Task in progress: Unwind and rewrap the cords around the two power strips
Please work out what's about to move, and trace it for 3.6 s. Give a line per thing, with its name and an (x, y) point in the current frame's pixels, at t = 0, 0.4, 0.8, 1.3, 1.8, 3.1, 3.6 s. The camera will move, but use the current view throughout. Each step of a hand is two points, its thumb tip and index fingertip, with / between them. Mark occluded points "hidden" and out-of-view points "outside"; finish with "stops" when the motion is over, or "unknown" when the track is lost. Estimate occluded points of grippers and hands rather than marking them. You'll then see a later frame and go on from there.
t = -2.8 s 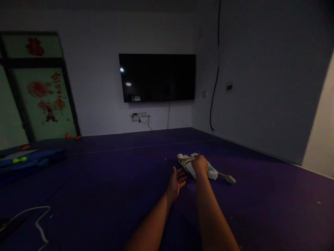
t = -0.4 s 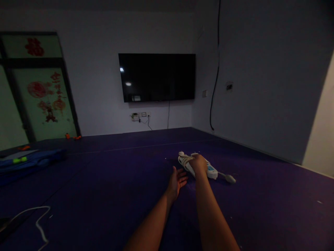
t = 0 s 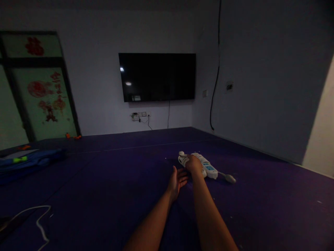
left hand: (173, 166)/(184, 169) (173, 166)/(184, 169) (173, 166)/(184, 169) (173, 166)/(184, 169) (173, 166)/(184, 169) (139, 132)/(145, 126) (144, 130)/(150, 132)

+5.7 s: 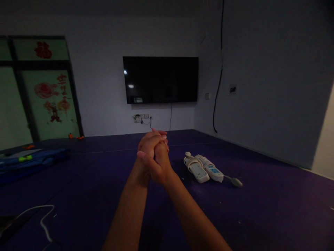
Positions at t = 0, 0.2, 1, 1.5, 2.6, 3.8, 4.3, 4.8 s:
right hand: (137, 155)/(137, 146) (137, 154)/(137, 151) (137, 156)/(140, 150) (153, 223)/(146, 193) (164, 201)/(161, 201) (165, 197)/(157, 192) (163, 195)/(156, 189) (163, 193)/(159, 178)

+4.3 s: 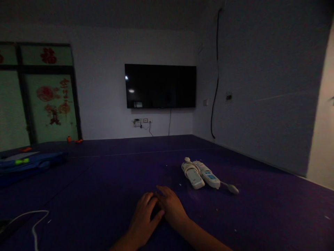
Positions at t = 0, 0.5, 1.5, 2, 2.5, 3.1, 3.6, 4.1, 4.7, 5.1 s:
left hand: (162, 213)/(159, 201) (163, 212)/(157, 186) (164, 216)/(160, 191) (164, 216)/(160, 191) (164, 216)/(160, 192) (163, 216)/(160, 192) (163, 215)/(159, 191) (160, 208)/(154, 187) (153, 194)/(147, 180) (150, 187)/(148, 178)
right hand: (160, 201)/(153, 195) (160, 199)/(157, 184) (161, 206)/(155, 191) (162, 206)/(155, 191) (162, 206)/(155, 192) (162, 207)/(155, 193) (161, 205)/(155, 192) (161, 192)/(159, 184) (165, 189)/(163, 184) (175, 179)/(173, 171)

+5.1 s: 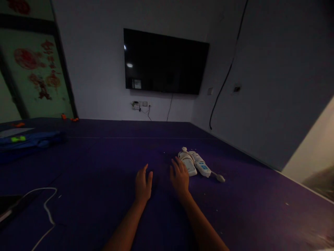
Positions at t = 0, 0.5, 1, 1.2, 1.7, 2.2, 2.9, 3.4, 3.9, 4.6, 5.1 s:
white power strip with cream cord: (187, 163) (187, 163) (185, 163) (180, 159) (159, 178) (155, 179) (155, 184) (153, 182) (152, 183) (153, 182) (155, 183)
left hand: (149, 174)/(148, 165) (149, 172)/(148, 165) (150, 171)/(149, 165) (149, 170)/(148, 165) (156, 173)/(156, 169) (156, 174)/(153, 168) (154, 173)/(156, 172) (149, 171)/(157, 177) (148, 171)/(158, 175) (151, 172)/(155, 172) (160, 178)/(152, 170)
right hand: (173, 168)/(171, 161) (181, 167)/(187, 152) (185, 164)/(185, 152) (179, 164)/(182, 150) (158, 184)/(163, 163) (155, 187)/(158, 165) (162, 176)/(163, 163) (168, 171)/(165, 169) (167, 174)/(164, 176) (167, 172)/(165, 170) (161, 176)/(154, 170)

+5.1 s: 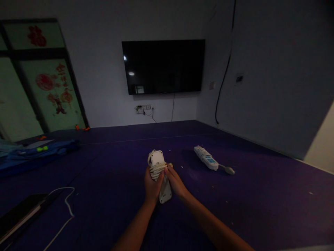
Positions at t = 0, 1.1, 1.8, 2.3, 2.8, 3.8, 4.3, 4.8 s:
white power strip with cream cord: (160, 176) (167, 178) (170, 184) (173, 176) (175, 172) (172, 180) (175, 174) (179, 170)
left hand: (164, 171)/(157, 165) (165, 169)/(164, 170) (158, 168)/(151, 171) (145, 163)/(141, 166) (137, 168)/(138, 160) (156, 169)/(157, 166) (143, 165)/(144, 163) (137, 163)/(137, 162)
right hand: (165, 169)/(159, 165) (171, 166)/(165, 170) (166, 168)/(166, 172) (177, 160)/(175, 170) (178, 160)/(171, 170) (173, 163)/(171, 170) (178, 159)/(178, 171) (184, 159)/(175, 167)

